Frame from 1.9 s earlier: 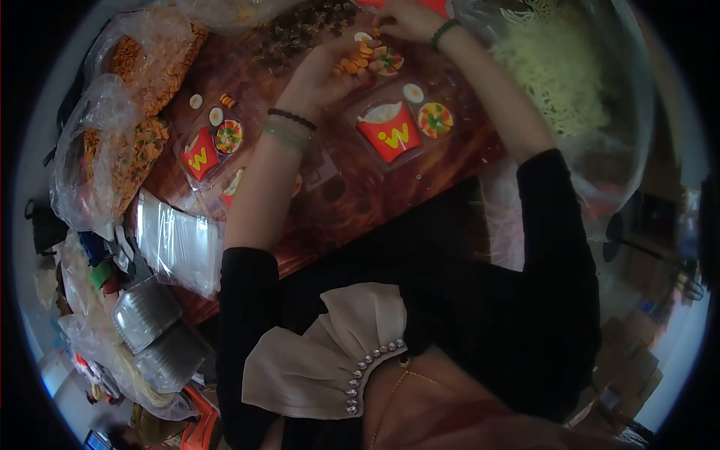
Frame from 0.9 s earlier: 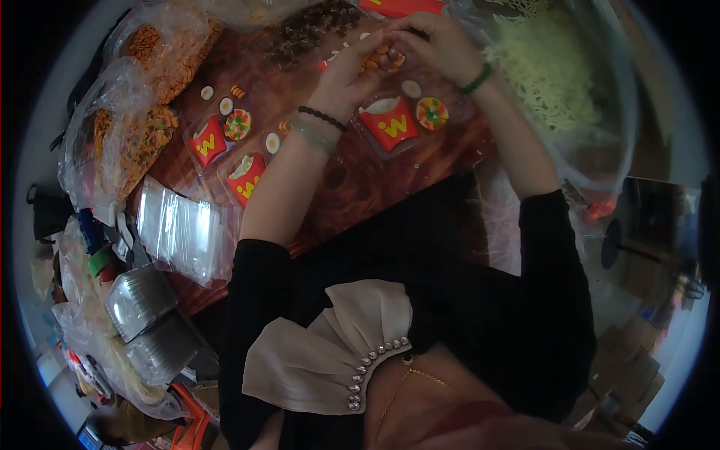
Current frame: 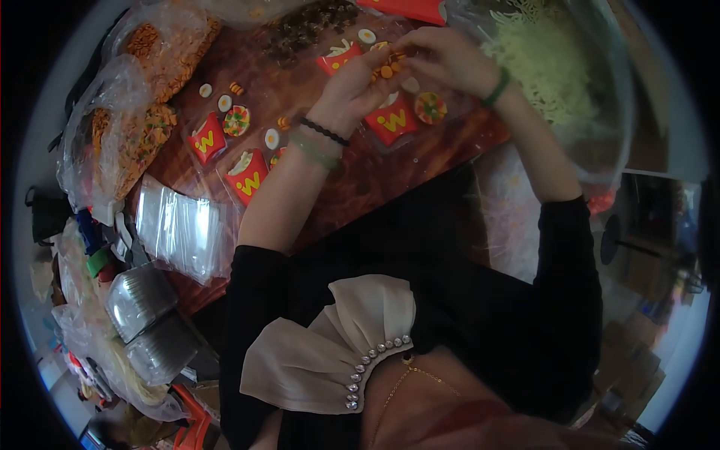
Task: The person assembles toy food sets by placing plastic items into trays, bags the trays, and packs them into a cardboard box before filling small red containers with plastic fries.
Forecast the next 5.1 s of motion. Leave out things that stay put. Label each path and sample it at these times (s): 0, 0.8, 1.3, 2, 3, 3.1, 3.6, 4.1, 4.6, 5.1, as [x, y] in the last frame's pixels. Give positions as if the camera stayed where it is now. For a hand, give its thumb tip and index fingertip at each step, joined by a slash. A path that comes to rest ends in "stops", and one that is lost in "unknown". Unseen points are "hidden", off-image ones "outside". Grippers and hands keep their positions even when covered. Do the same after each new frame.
handful of orange toy burgers: [388, 66] [364, 45] [395, 87] hidden hidden hidden hidden hidden hidden hidden
small orange toy burger: hidden hidden [423, 62] [431, 78] stops
handful of toy hot dogs: hidden hidden hidden hidden outside outside outside [376, 62] [381, 73] [388, 101]
left hand: [383, 46]/[399, 48] [355, 29]/[374, 25] [396, 63]/[405, 58] [156, 5]/[171, 5] outside outside outside [368, 46]/[378, 47] [382, 55]/[393, 56] [385, 82]/[399, 79]
right hand: [409, 59]/[399, 47] [387, 35]/[386, 30] [433, 67]/[431, 61] [427, 60]/[425, 48] outside outside outside [399, 35]/[396, 30] [422, 52]/[422, 46] [444, 92]/[447, 86]

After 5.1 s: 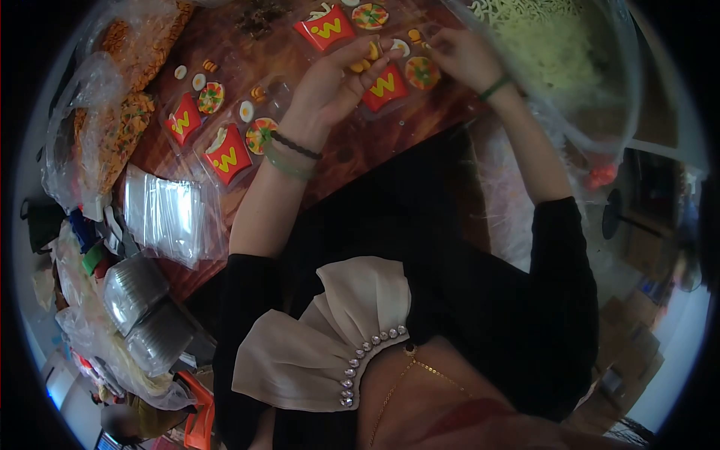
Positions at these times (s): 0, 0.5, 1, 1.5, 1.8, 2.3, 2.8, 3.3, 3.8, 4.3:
handful of toy hot dogs: [364, 60] [323, 87] [234, 129] [225, 139] [235, 140] [267, 160] [224, 128] hidden hidden hidden
small toy hot dog: hidden hidden [217, 71] hidden hidden hidden [202, 75] stops
left hand: [359, 40]/[377, 37] [317, 82]/[331, 62] [221, 129]/[227, 111] [211, 143]/[217, 117] [221, 135]/[228, 109] [258, 154]/[256, 127] [206, 96]/[224, 88] outside [233, 4]/[237, 0] [226, 9]/outside
right hand: [430, 51]/[434, 45] [347, 74]/[340, 65] [238, 69]/[235, 65] unknown

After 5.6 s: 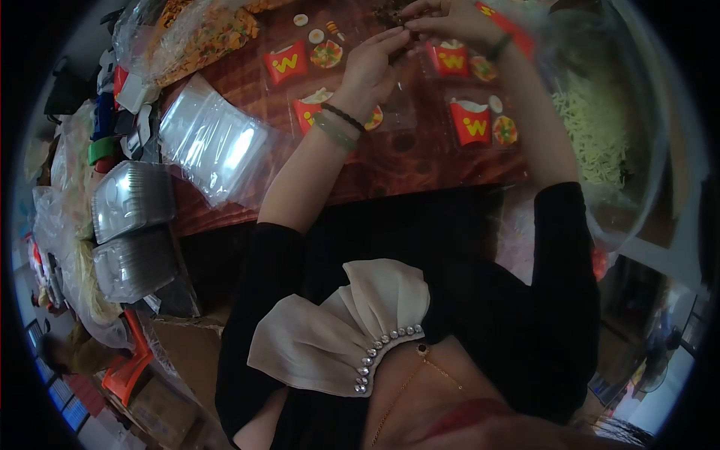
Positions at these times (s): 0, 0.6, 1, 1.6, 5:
handful of brown toy cola bottles: [396, 53] [366, 141] [360, 147] [367, 142] [476, 123]
left hand: [396, 32]/[406, 28] [355, 130]/[368, 123] [352, 131]/[363, 122] [356, 125]/[377, 114] [478, 108]/[489, 84]
right hand: [437, 43]/[435, 38] [394, 111]/[392, 102] [399, 109]/[394, 99] [385, 121]/[381, 110] unknown

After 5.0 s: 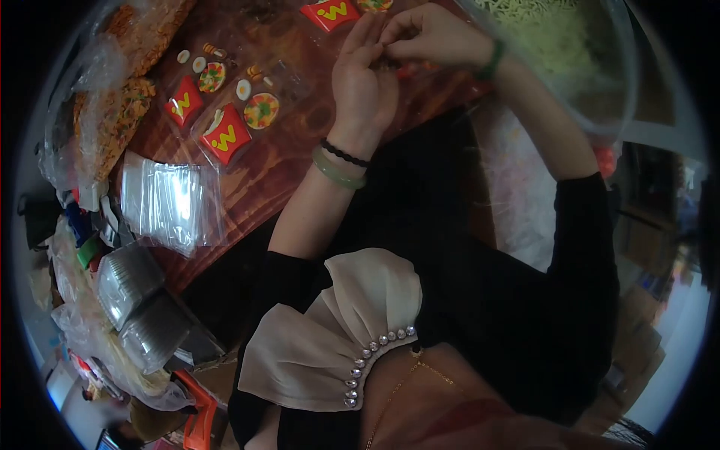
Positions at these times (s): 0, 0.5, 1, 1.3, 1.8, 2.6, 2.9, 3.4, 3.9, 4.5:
handful of brown toy cola bottles: [379, 61] [398, 90] [394, 82] [402, 67] [399, 60] hidden hidden hidden hidden hidden
left hand: [372, 45]/[374, 13] [401, 76]/[404, 54] [388, 60]/[408, 48] [393, 40]/[416, 32] [400, 28]/[425, 26] [353, 6]/outside outside outside unknown

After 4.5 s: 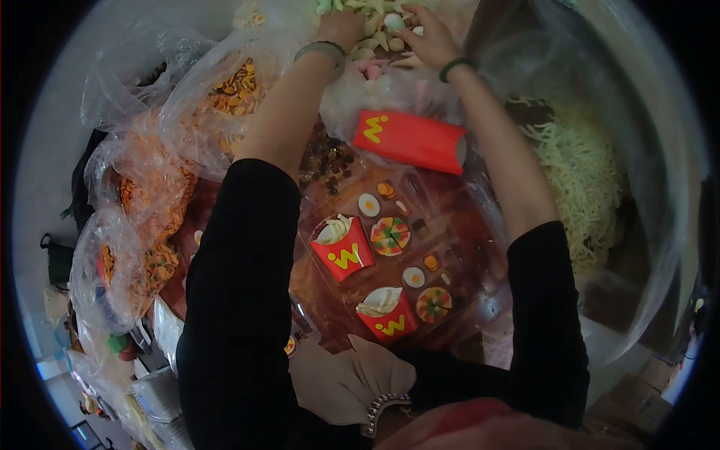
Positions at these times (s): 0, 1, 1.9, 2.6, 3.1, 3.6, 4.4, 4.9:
green toy ice cream cone: [394, 22] [412, 194] stops
green toy ice cream cone: [417, 32] [467, 221] hidden [455, 259] stops
cream toy ice cream cone: hidden hidden [343, 297] [240, 269] [239, 255] stops
cream toy ice cream cone: hidden hidden [298, 376] [286, 359] [264, 418] outside stops
left hand: [348, 25]/outside [359, 121]/[351, 97] [314, 350]/[308, 321] [280, 329]/[281, 322] [259, 352]/[255, 345] outside/[192, 437] [188, 440]/[173, 444] [188, 445]/[177, 444]
right hand: [382, 52]/[385, 20] [449, 206]/[441, 183] unknown

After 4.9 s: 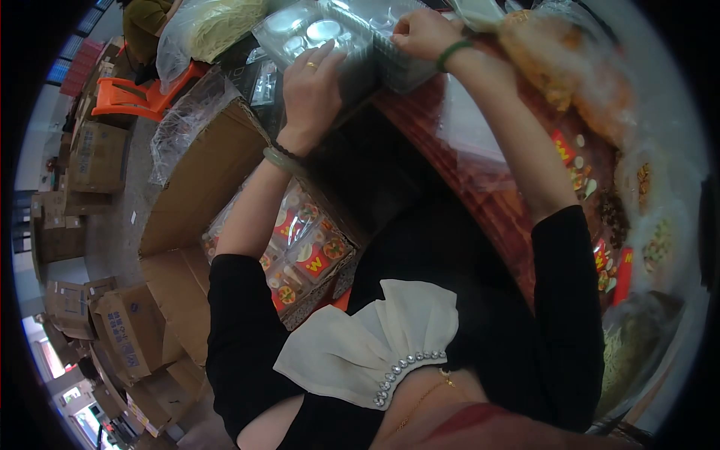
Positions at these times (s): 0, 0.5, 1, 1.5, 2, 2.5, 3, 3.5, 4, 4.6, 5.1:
clear plastic tray lid: [388, 34] [528, 53] [560, 209] [549, 207] [549, 211] [549, 219] [549, 220] [550, 220] [550, 221] [550, 234] [534, 228]
clear tray of toy food: [550, 211] [550, 211] [550, 211] [550, 211] [550, 211] [546, 221] [546, 221] [547, 221] [546, 222] [547, 235] [530, 229]
clear plastic packaging bag: [470, 121] [470, 121] [470, 121] [481, 115] [480, 114] [479, 114] [476, 112] [477, 114] [480, 109] [480, 116] [481, 124]
left hand: [333, 72]/[342, 51] [422, 16]/outside [557, 185]/[553, 176] [494, 172]/[495, 164] [503, 161]/[496, 148] [502, 164]/[493, 155] [503, 163]/[496, 143] [503, 166]/[501, 147] [489, 141]/[490, 123] [509, 167]/[503, 157] [514, 172]/[513, 164]
right hand: [388, 41]/[398, 35] [575, 104]/[580, 76] [550, 232]/[580, 186] [541, 232]/[564, 193] [538, 233]/[562, 195] [540, 243]/[564, 206] [538, 244]/[561, 206] [536, 245]/[562, 206] [537, 246]/[563, 205] [543, 257]/[564, 215] [529, 251]/[544, 208]

